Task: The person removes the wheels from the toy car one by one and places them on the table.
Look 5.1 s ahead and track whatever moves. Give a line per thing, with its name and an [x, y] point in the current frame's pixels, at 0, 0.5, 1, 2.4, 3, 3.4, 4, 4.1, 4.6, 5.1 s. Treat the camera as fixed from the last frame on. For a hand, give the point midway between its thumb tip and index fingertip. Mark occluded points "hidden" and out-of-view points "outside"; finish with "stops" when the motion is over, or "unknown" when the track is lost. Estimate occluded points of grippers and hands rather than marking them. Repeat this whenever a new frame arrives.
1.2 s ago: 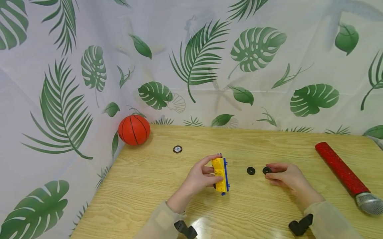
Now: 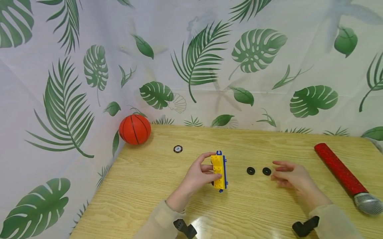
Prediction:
yellow and blue toy car: [219, 171] [218, 170] [217, 169] [218, 170] [220, 170] [221, 170] [223, 174] [224, 175] stops
black toy wheel: [212, 183] [210, 182] [209, 182] hidden [205, 173] [206, 173] [209, 175] stops
black toy wheel: hidden hidden [210, 158] [214, 157] [220, 159] [223, 162] [226, 166] [227, 167] [228, 169] [230, 170]
left hand: [222, 160] [222, 159] [221, 158] [222, 159] [224, 161] [226, 164] [229, 167] [229, 168] stops
right hand: [269, 163] [268, 157] [263, 155] [253, 154] [249, 154] [246, 154] [239, 157] [239, 157] [237, 159] [237, 161]

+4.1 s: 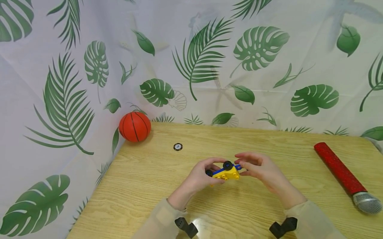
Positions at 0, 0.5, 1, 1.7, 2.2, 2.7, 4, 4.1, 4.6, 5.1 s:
black toy wheel: [209, 173] [209, 173] [210, 173] [210, 172] [209, 167] [212, 162] [220, 157] stops
black toy wheel: [227, 165] [229, 167] [231, 168] [231, 171] [233, 171] [234, 172] stops
left hand: [229, 166] [230, 167] [231, 168] [229, 165] [226, 160] [224, 157] stops
right hand: [239, 155] [238, 157] [237, 160] [238, 162] [236, 162] [237, 166] stops

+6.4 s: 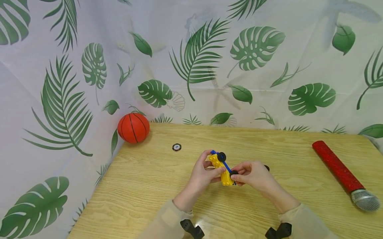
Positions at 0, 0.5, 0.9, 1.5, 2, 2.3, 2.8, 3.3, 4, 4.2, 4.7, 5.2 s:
black toy wheel: [234, 175] [234, 175] [234, 175] [234, 175] [234, 174] [234, 175] [233, 175] [235, 170] [238, 167] [239, 165] [242, 164] [246, 162]
right hand: [234, 169] [234, 170] [234, 171] [234, 171] [234, 170] [234, 169] [234, 170] [237, 165] [239, 161] [240, 161] [243, 159] [247, 158]

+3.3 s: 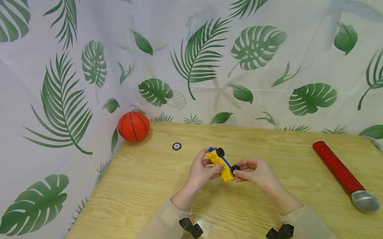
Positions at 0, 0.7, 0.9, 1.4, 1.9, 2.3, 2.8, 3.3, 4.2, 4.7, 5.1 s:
black toy wheel: [235, 170] [238, 166] [239, 165] [242, 163] [246, 162] [251, 162] [256, 162] [259, 163] [272, 162] [277, 162] [282, 163]
right hand: [236, 164] [239, 161] [240, 160] [243, 159] [247, 158] [250, 158] [255, 158] [258, 158] [271, 157] [277, 158] [280, 159]

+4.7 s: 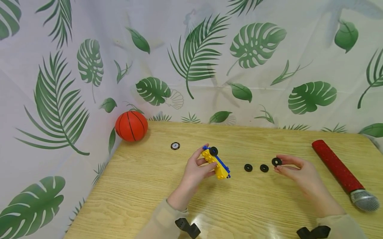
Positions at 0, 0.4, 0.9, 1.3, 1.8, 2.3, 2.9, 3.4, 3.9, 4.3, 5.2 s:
black toy wheel: [276, 162] [281, 163] [281, 164] [281, 166] stops
right hand: [276, 157] [279, 158] [279, 160] [278, 162] [279, 165] [280, 165] [281, 164] [280, 164] [277, 157] [271, 154] [262, 153]

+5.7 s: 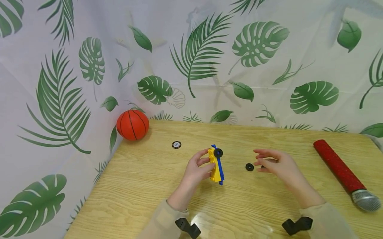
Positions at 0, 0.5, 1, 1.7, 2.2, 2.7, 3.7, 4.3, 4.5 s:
yellow and blue toy car: [217, 165] [217, 165] [219, 167] [222, 168] [224, 170] [225, 172] stops
black toy wheel: [218, 153] [220, 153] [223, 155] [226, 157] [231, 160] [233, 161] stops
left hand: [216, 153] [218, 154] [220, 155] [223, 156] [226, 158] [227, 158] stops
right hand: [256, 151] [248, 150] [243, 151] [238, 150] [234, 152] [232, 154] [233, 155] stops

